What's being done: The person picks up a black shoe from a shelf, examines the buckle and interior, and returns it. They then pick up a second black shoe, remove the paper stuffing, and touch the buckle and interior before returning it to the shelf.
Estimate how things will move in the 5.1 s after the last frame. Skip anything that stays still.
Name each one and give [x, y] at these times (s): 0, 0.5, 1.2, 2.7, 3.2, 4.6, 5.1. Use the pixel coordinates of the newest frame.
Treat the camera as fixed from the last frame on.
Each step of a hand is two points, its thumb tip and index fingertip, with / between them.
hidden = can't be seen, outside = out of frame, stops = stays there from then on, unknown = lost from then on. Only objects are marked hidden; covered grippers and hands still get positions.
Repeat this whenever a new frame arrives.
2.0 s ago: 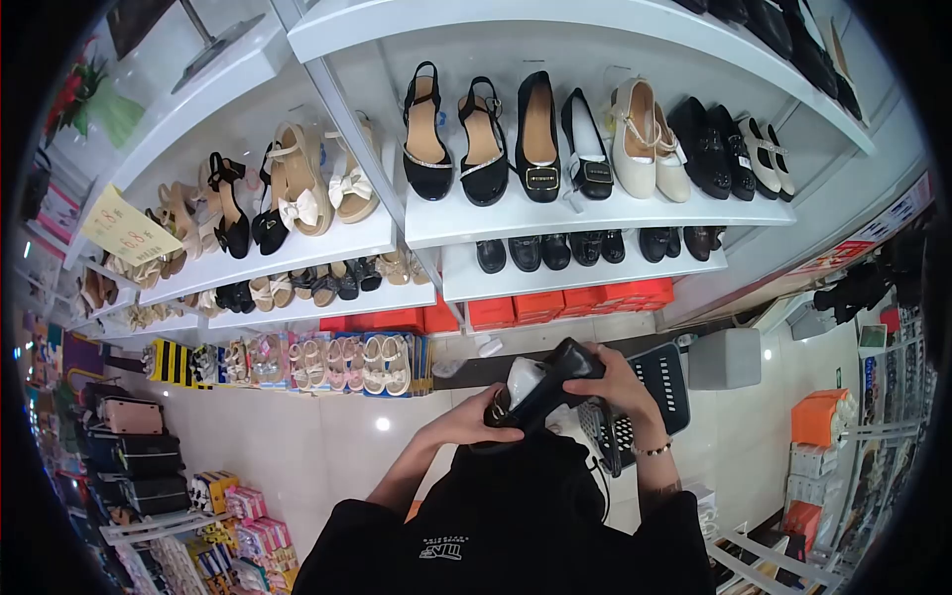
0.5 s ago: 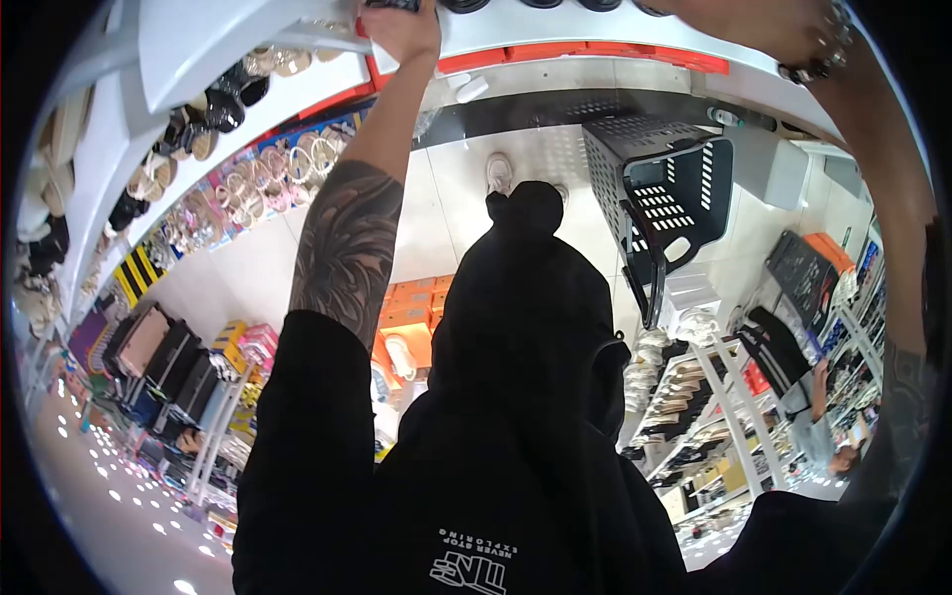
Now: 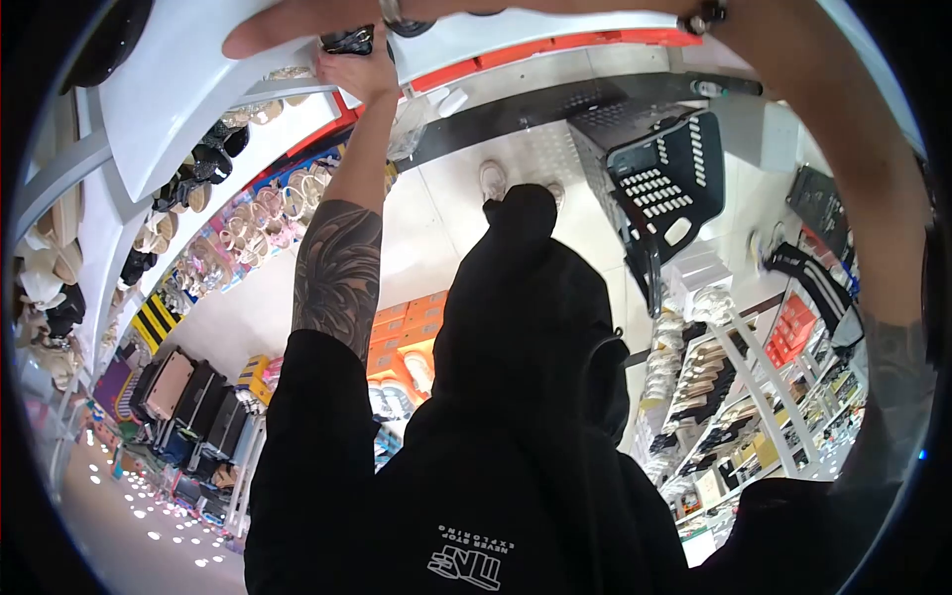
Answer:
dark gray plastic shopping basket: [654, 176] [654, 176] [654, 176] [661, 182] [656, 175] [603, 194] [614, 174]

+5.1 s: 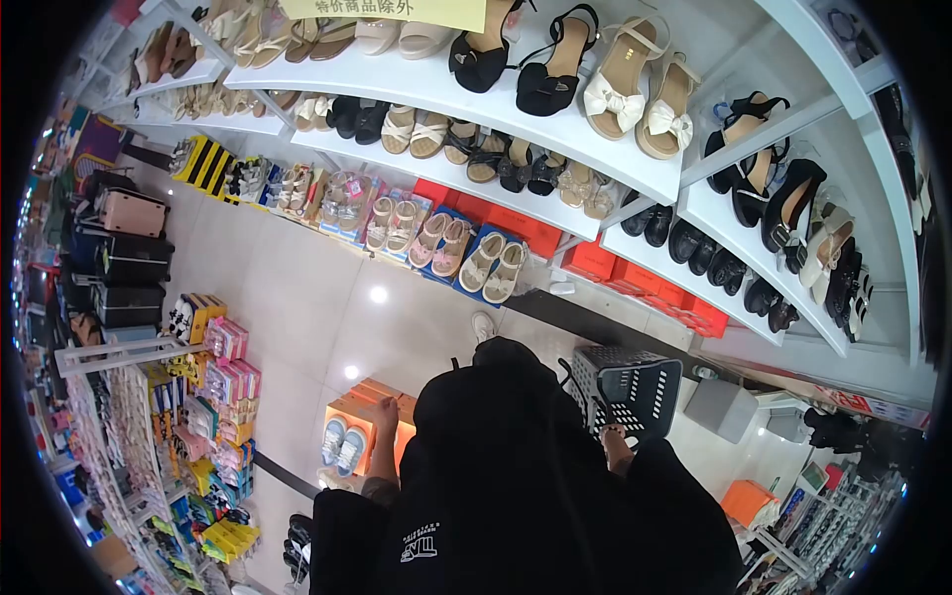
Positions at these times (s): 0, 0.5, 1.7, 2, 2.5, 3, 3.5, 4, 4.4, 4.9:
dark gray plastic shopping basket: [628, 394] [616, 403] [556, 383] stops
left hand: [394, 398]/[393, 398] [369, 395]/[366, 396] [318, 362]/[319, 363] [325, 348]/[325, 348] [324, 362]/[324, 363] [332, 356]/[333, 357] [326, 346]/[327, 347] [326, 345]/[325, 345] [323, 339]/[321, 338] [317, 331]/[316, 329]
right hand: [609, 441]/[609, 439] [568, 445]/[569, 443] [517, 420]/[532, 419] [514, 412]/[523, 410] [464, 395]/[470, 393] [462, 398]/[468, 400] [465, 391]/[468, 394] [473, 392]/[474, 395] [476, 401]/[478, 403] [462, 392]/[461, 395]

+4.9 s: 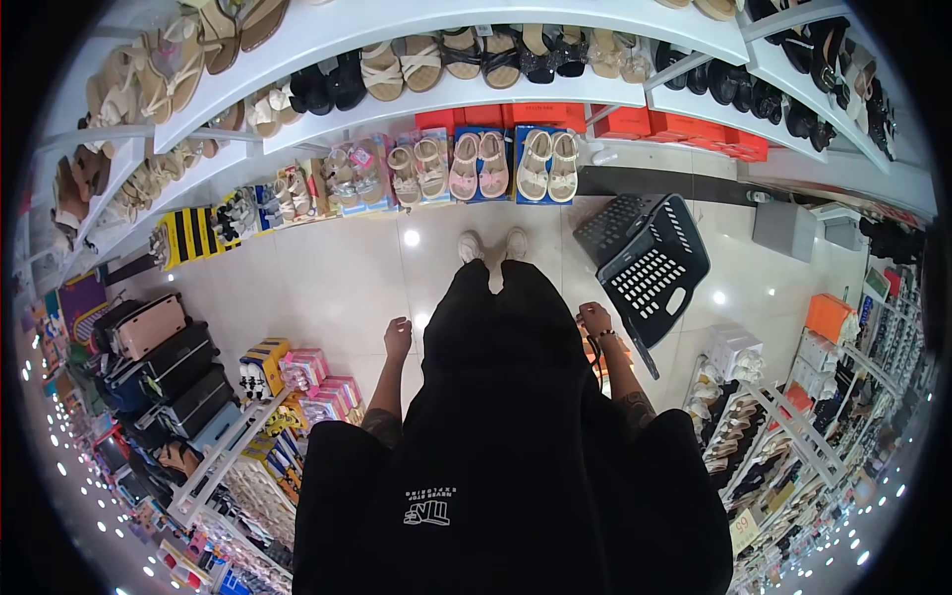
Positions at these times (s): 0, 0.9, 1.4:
right hand: [580, 305]/[579, 308] [575, 334]/[575, 336] [563, 286]/[564, 286]

